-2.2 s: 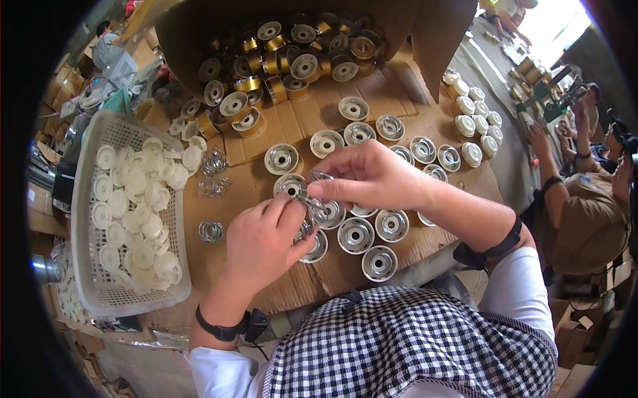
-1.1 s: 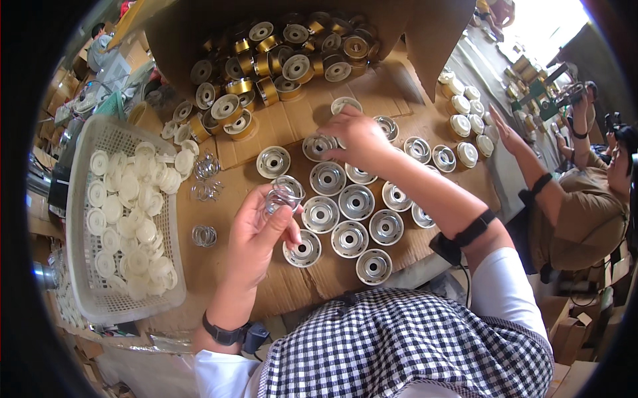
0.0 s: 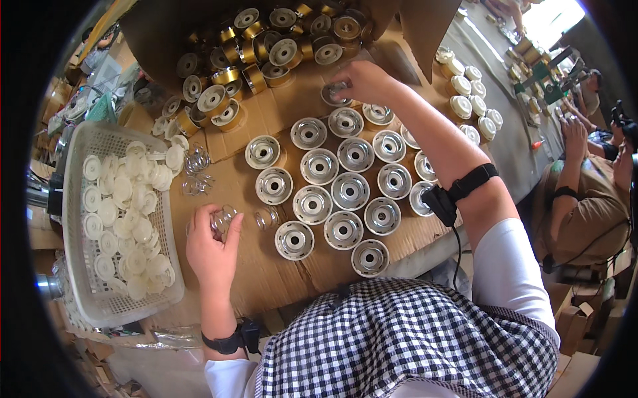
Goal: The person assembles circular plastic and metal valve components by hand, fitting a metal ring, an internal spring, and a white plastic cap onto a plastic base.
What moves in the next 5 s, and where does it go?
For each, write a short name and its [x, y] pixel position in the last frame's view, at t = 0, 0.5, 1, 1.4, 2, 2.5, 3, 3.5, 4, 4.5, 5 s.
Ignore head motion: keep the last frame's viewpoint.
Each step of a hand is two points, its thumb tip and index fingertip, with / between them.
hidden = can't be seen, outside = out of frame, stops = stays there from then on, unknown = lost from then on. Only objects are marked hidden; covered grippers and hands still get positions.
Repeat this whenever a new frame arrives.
bunch of wire springs: [223, 221] [197, 228] stops
wire spring: [336, 93] [370, 100] hidden hidden hidden hidden hidden hidden hidden hidden hidden
white plastic cap: hidden hidden hidden [195, 158] [262, 150] stops
white plastic cap: hidden hidden hidden [166, 185] [261, 262] [271, 278] [339, 193] [421, 134] [449, 119] [450, 115] [459, 114]
white plastic cap: hidden hidden hidden hidden [193, 257] [198, 258] [479, 124] [444, 142] [476, 121] [475, 115] [484, 118]
white-capped gold valve: [470, 139] [470, 139] [470, 139] [470, 139] [470, 139] [470, 139] [469, 137] [469, 136] [492, 121] hidden hidden
round gold-rimmed valve base: [410, 135] [410, 135] [410, 135] [410, 135] [410, 135] [410, 135] [410, 135] [417, 139] [447, 123] [449, 119] [457, 119]
round gold-rimmed valve base: [448, 142] [448, 142] [448, 142] [448, 142] [448, 142] [448, 142] [448, 142] [441, 146] [473, 124] [475, 119] [481, 123]
left hand: [240, 215]/[220, 209] [240, 241]/[214, 225] [167, 180]/[141, 157] [170, 203]/[159, 181] [263, 273]/[253, 250] [279, 289]/[266, 267] [341, 212]/[336, 174] [415, 146]/[423, 126] [446, 128]/[445, 112] [444, 124]/[448, 107] [186, 173]/[171, 156]
right hand: [338, 98]/[333, 81] [373, 112]/[361, 93] [182, 163]/[166, 140] [211, 180]/[192, 152] [265, 167]/[252, 127] [213, 258]/[194, 256] [453, 128]/[472, 116] [434, 158]/[439, 131] [464, 132]/[472, 111] [465, 128]/[475, 105] [341, 111]/[332, 87]

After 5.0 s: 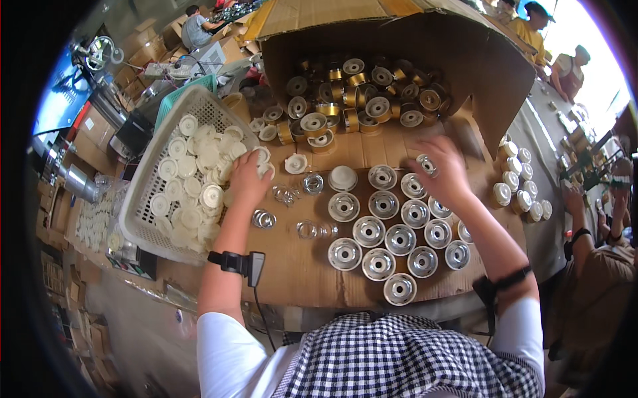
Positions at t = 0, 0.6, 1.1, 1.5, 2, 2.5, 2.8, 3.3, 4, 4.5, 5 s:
white plastic cap: [296, 164] [319, 151] [478, 226] [470, 227] [522, 219] stops
handful of white plastic caps: [261, 161] [257, 174] [246, 140] [403, 212] [423, 253] [415, 243] [427, 281] [409, 315] hidden hidden hidden
white plastic cap: hidden hidden hidden [408, 197] [480, 223] [489, 235] [495, 234] [495, 234] [495, 234] [495, 234] [508, 237]
white plastic cap: hidden hidden hidden hidden [429, 251] [421, 240] [438, 281] [462, 254] [454, 242] [462, 243] [487, 229]
white plastic cap: hidden hidden hidden hidden hidden hidden hidden [405, 315] [420, 260] [417, 256] [463, 230]
round gold-rimmed valve base: [467, 231] [467, 231] [467, 231] [468, 229] [521, 222] stops
round gold-rimmed valve base: [457, 255] [457, 255] [457, 255] [457, 255] [457, 255] [488, 238] [493, 237] [493, 237] [493, 237] [493, 237] [507, 241]
round gold-rimmed valve base: [438, 234] [438, 234] [438, 234] [438, 234] [438, 234] [438, 234] [438, 234] [438, 234] [453, 244] [462, 246] [486, 232]
round gold-rimmed valve base: [422, 262] [422, 262] [422, 262] [422, 262] [422, 262] [422, 262] [422, 262] [422, 262] [419, 263] [415, 259] [461, 233]
left hand: [273, 171]/[266, 152] [264, 188]/[259, 163] [242, 134]/[243, 133] [395, 182]/[413, 187] [425, 218]/[437, 237] [413, 212]/[429, 232] [442, 255]/[443, 250] [413, 331]/[425, 307] [418, 279]/[434, 246] [379, 238]/[378, 209] [360, 238]/[359, 218]
right hand: [412, 167]/[411, 146] [319, 176]/[321, 139] [464, 231]/[480, 213] [462, 236]/[468, 214] [473, 245]/[486, 214] [477, 245]/[493, 224] [434, 296]/[446, 254] [449, 261]/[466, 243] [447, 256]/[451, 235] [409, 274]/[419, 244] [452, 243]/[465, 217]

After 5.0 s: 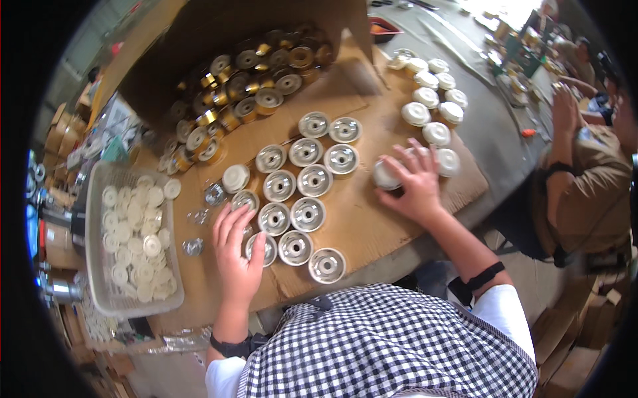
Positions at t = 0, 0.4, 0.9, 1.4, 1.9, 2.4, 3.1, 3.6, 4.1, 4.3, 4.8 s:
white plastic cap: [388, 173] [437, 129] [401, 113] [401, 113] hidden hidden hidden hidden hidden hidden hidden
white plastic cap: hidden hidden hidden hidden hidden hidden [196, 228] [215, 165] [330, 265] [338, 261] [446, 154]
white plastic cap: hidden hidden hidden hidden hidden hidden [210, 273] [187, 278] [300, 245] [306, 249] [408, 169]
round gold-rimmed valve base: [388, 177] [437, 133] [400, 117] [400, 117] hidden hidden hidden hidden hidden hidden hidden
round gold-rimmed valve base: [327, 266] [327, 266] [327, 266] [327, 266] [327, 266] [327, 266] [327, 266] [327, 266] [331, 268] [337, 265] [445, 158]
round gold-rimmed valve base: [295, 248] [295, 248] [295, 248] [295, 248] [295, 248] [295, 248] [295, 248] [295, 248] [300, 250] [307, 253] [409, 173]
left hand: [261, 235]/[251, 215] [221, 239]/[210, 226] [156, 232]/[133, 229] [189, 265]/[171, 252] [174, 269]/[140, 295] [190, 271]/[157, 268] [219, 282]/[198, 259] [203, 284]/[182, 272] [306, 263]/[298, 232] [311, 267]/[305, 237] [404, 185]/[406, 165]
right hand: [381, 192]/[383, 159] [435, 139]/[438, 114] [409, 110]/[412, 82] [172, 233]/[149, 216] [146, 299]/[133, 279] [175, 269]/[168, 259] [215, 233]/[196, 231] [227, 192]/[217, 149] [338, 286]/[320, 261] [343, 285]/[328, 261] [437, 171]/[444, 148]

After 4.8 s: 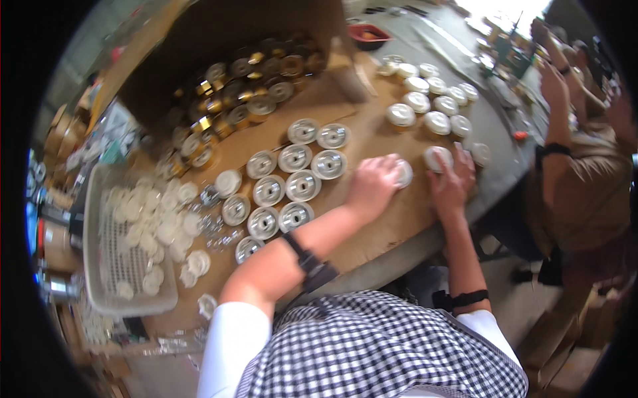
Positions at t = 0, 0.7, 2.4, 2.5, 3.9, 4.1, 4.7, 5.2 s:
white plastic cap: [207, 306] [211, 299] [260, 248] [258, 250] [320, 255] [385, 196] [408, 154] [408, 154]
white plastic cap: [198, 262] [199, 258] hidden hidden [351, 214] [417, 174] [437, 150] [437, 150]
white plastic cap: hidden hidden [212, 251] [212, 251] [212, 251] [212, 251] [212, 251] [253, 272]
white plastic cap: [188, 276] [188, 276] [188, 276] [188, 276] [188, 276] [188, 276] [188, 276] [210, 273]
round gold-rimmed valve base: [249, 251] hidden [260, 252] [259, 254] [319, 259] [385, 201] [407, 159] [407, 159]
round gold-rimmed valve base: [296, 217] [296, 217] [296, 217] [296, 217] [350, 218] [416, 178] [435, 155] [435, 155]
left hand: [395, 188]/[397, 169] [231, 304]/[208, 290] [264, 260]/[256, 237] [260, 261]/[253, 237] [319, 275]/[321, 241] [378, 213]/[392, 184] [226, 243]/[211, 229] [205, 282]/[206, 277]
right hand: [429, 176]/[436, 153] [227, 264]/[198, 256] [274, 306]/[252, 306] [266, 307]/[249, 307] [355, 238]/[354, 206] [411, 192]/[420, 166] [300, 223]/[281, 206] [269, 271]/[247, 262]

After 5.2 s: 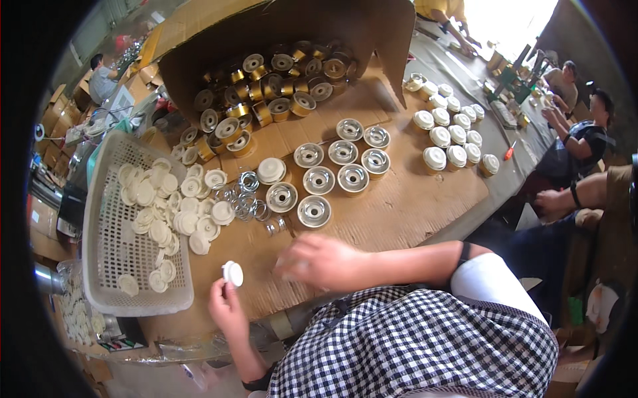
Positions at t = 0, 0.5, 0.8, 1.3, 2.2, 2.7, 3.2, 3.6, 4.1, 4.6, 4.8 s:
white plastic cap: [296, 267] [375, 161] [408, 167] [430, 160] [449, 152] [454, 152] [454, 152] hidden hidden hidden hidden
white plastic cap: [232, 274] [260, 280] [346, 191] [373, 175] [416, 164] [432, 156] [432, 156] [432, 156] [432, 156] [432, 156] hidden
white plastic cap: hidden hidden hidden hidden hidden hidden [240, 230] [275, 273] [373, 137] [378, 151] [401, 150]
white plastic cap: hidden hidden hidden hidden hidden hidden [214, 261] [216, 290] [199, 281] [195, 273] [209, 267]
round gold-rimmed valve base: [375, 161] [373, 166] [406, 171] [428, 164] [446, 154] [453, 156] [453, 156] hidden hidden hidden hidden
round gold-rimmed valve base: [353, 178] [353, 178] [353, 178] [370, 180] [411, 167] [430, 160] [430, 160] [430, 160] [430, 160] [430, 160] hidden
round gold-rimmed valve base: [377, 137] [377, 137] [377, 137] [377, 137] [377, 137] [377, 137] [377, 137] [377, 137] [372, 142] [376, 155] [399, 154]
left hand: [226, 283]/[225, 279] [265, 284]/[247, 268] [342, 213]/[332, 181] [373, 190]/[368, 163] [410, 174]/[411, 154] [350, 224]/[349, 202] [248, 262]/[225, 237] [232, 293]/[213, 274] [212, 289]/[201, 274] [191, 273]/[187, 262] [201, 265]/[200, 257]
right hand: [308, 266]/[285, 257] [372, 180]/[368, 154] [397, 185]/[398, 161] [420, 176]/[423, 154] [435, 158]/[442, 139] [462, 153]/[471, 139] [247, 233]/[230, 219] [287, 274]/[263, 260] [369, 144]/[370, 123] [372, 164]/[371, 139] [386, 163]/[389, 138]

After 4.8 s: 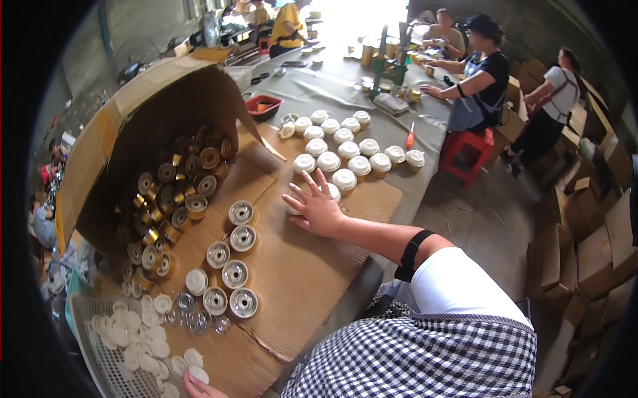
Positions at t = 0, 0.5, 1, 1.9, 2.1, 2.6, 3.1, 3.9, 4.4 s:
white plastic cap: [296, 204] [303, 177] [311, 174] [311, 174] [311, 174] [311, 174] [311, 174] hidden hidden
white plastic cap: [197, 376] [245, 339] [217, 335] [243, 341] [246, 343] [237, 276] [267, 263] [331, 189] [334, 190]
white plastic cap: [193, 358] [193, 358] [193, 358] [193, 358] [193, 358] [192, 355] [246, 301] [305, 215] [305, 215]
round gold-rimmed valve base: [296, 208] [302, 181] [311, 179] [311, 179] [311, 179] [311, 179] [311, 179] hidden hidden
round gold-rimmed valve base: [234, 275] [234, 275] [234, 275] [234, 275] [234, 275] [234, 275] [267, 266] [330, 193] [334, 195]
round gold-rimmed valve base: [243, 302] [243, 302] [243, 302] [243, 302] [243, 302] [243, 302] [248, 304] [306, 220] [306, 220]
left hand: [190, 377]/[186, 371] [243, 338]/[241, 330] [209, 332]/[204, 325] [243, 349]/[217, 343] [201, 364]/[182, 359] [205, 359]/[184, 354] [257, 312]/[236, 294] [291, 306]/[273, 285] [192, 367]/[174, 362]
right hand: [291, 221]/[282, 196] [299, 194]/[294, 170] [373, 169]/[405, 144] [266, 286]/[238, 268] [262, 348]/[231, 343] [245, 299]/[219, 274] [276, 272]/[253, 255] [318, 222]/[310, 198] [258, 349]/[233, 342]

